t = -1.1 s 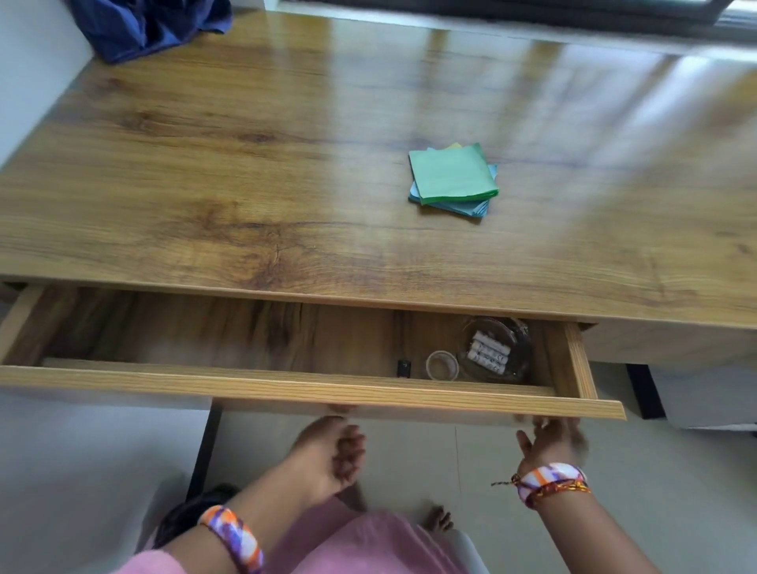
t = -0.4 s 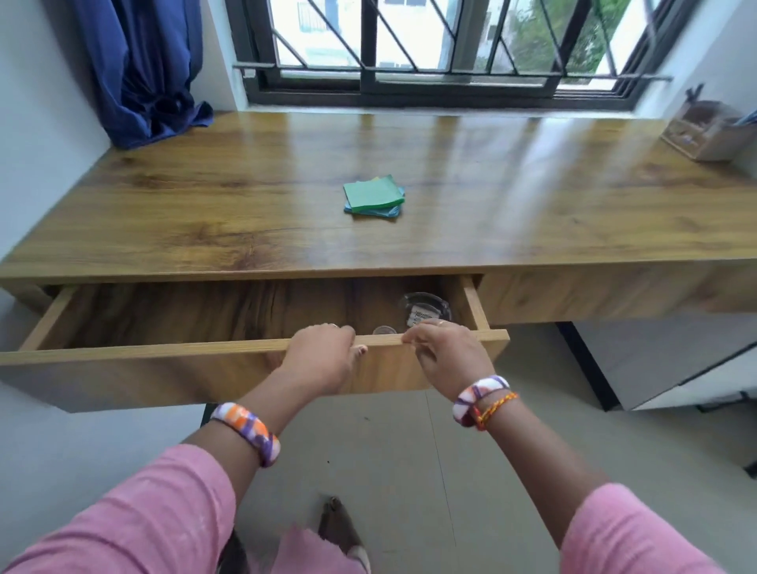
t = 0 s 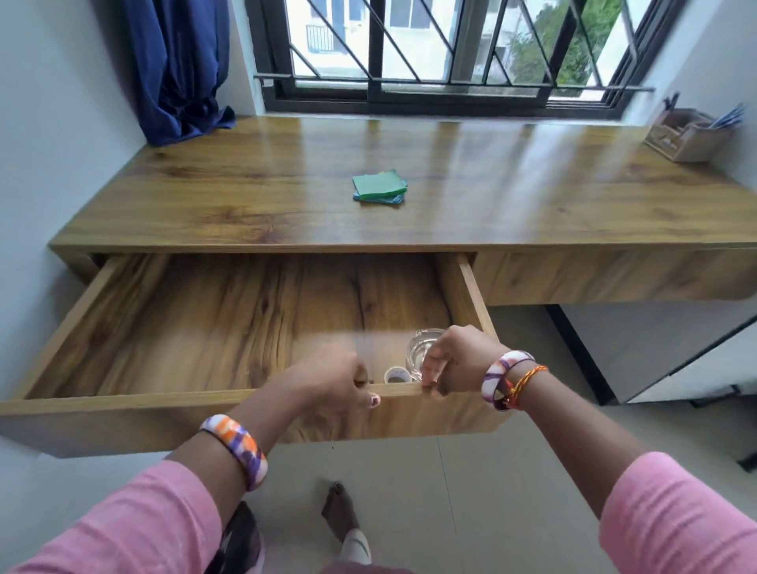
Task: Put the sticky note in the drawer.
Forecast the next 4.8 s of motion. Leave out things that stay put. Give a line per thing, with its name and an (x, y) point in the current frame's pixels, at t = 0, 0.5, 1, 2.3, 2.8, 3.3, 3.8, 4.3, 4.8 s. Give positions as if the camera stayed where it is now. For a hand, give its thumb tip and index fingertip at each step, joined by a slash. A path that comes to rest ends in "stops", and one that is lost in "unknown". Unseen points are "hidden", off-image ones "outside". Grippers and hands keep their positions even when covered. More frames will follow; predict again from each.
wooden desk drawer: (260, 343) (263, 377) (274, 393) (301, 404) stops
green sticky note pad: (378, 183) (378, 183) (378, 183) (382, 196) (356, 272) (301, 230) (317, 242) (287, 362) (243, 423)
blue sticky note pad: (382, 199) (382, 199) (382, 199) (386, 214) (363, 299) (301, 251) (317, 257) (282, 387) (229, 458)
yellow sticky note pad: (378, 182) (378, 182) (378, 182) (378, 182) (378, 182) (378, 182) (365, 218) (345, 318) (309, 488)
left hand: (380, 396)/(367, 388) (378, 503)/(367, 487) (374, 536)/(365, 530) (363, 188)/(360, 197) (343, 272)/(346, 270) (289, 228)/(290, 224) (307, 242)/(308, 235) (274, 354)/(271, 355) (209, 411)/(220, 423)
right hand: (433, 393)/(422, 387) (452, 494)/(446, 476) (457, 526)/(447, 515) (386, 202)/(388, 204) (372, 282)/(370, 281) (367, 212)/(368, 204) (359, 248)/(369, 225) (363, 313)/(352, 312) (308, 495)/(312, 475)

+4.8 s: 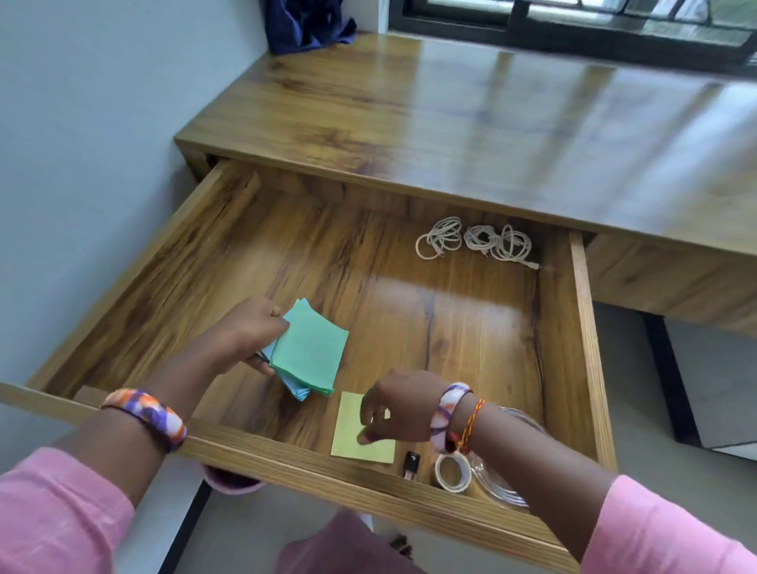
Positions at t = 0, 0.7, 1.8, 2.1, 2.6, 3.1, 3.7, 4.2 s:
wooden desk drawer: (343, 361) (343, 361) (343, 361) (343, 361) (343, 361) (344, 320) (362, 266) (379, 257)
green sticky note pad: (309, 346) (291, 385) (299, 410) (295, 411) (297, 414) (297, 414) (297, 414) hidden
blue sticky note pad: (292, 374) (262, 347) (238, 377) (236, 374) (228, 381) (228, 381) (228, 381) hidden
yellow sticky note pad: (362, 428) (347, 439) (347, 439) (347, 439) (347, 439) (347, 439) (347, 439) hidden
left hand: (282, 326)/(289, 340) (254, 339)/(260, 341) (252, 404)/(277, 347) (243, 393)/(281, 350) (309, 465)/(320, 424) (322, 462)/(333, 427) (384, 267)/(395, 220) (387, 224)/(393, 193)
right hand: (355, 431)/(361, 413) (349, 375)/(340, 353) (362, 428)/(340, 374) (367, 427)/(337, 369) (340, 433)/(351, 421) (384, 477)/(399, 456) (493, 320)/(460, 281) (516, 257)/(505, 219)

